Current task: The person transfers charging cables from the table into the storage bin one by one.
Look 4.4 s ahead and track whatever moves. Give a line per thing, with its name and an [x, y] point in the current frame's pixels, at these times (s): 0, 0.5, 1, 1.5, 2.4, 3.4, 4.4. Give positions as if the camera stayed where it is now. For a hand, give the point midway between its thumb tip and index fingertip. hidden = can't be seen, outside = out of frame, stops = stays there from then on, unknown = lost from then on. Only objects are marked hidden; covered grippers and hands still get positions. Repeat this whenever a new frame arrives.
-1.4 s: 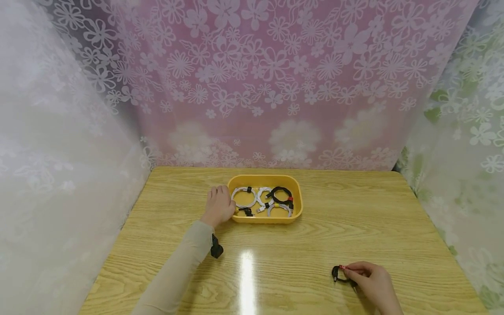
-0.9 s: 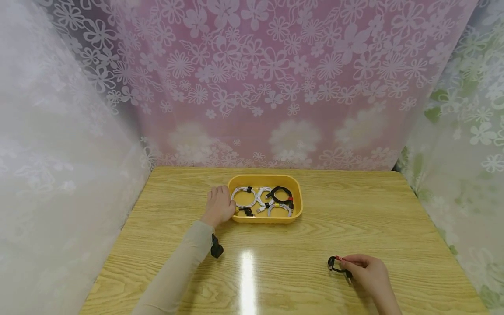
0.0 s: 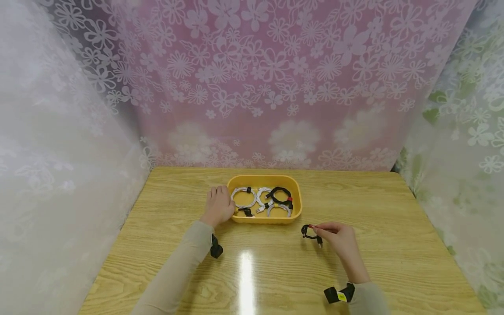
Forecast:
coiled black charging cable with red tie: [311, 233] [294, 213] [276, 201] [267, 202] [259, 210] stops
right hand: [319, 228] [302, 208] [285, 198] [275, 197] [265, 207] [265, 205] [271, 195]

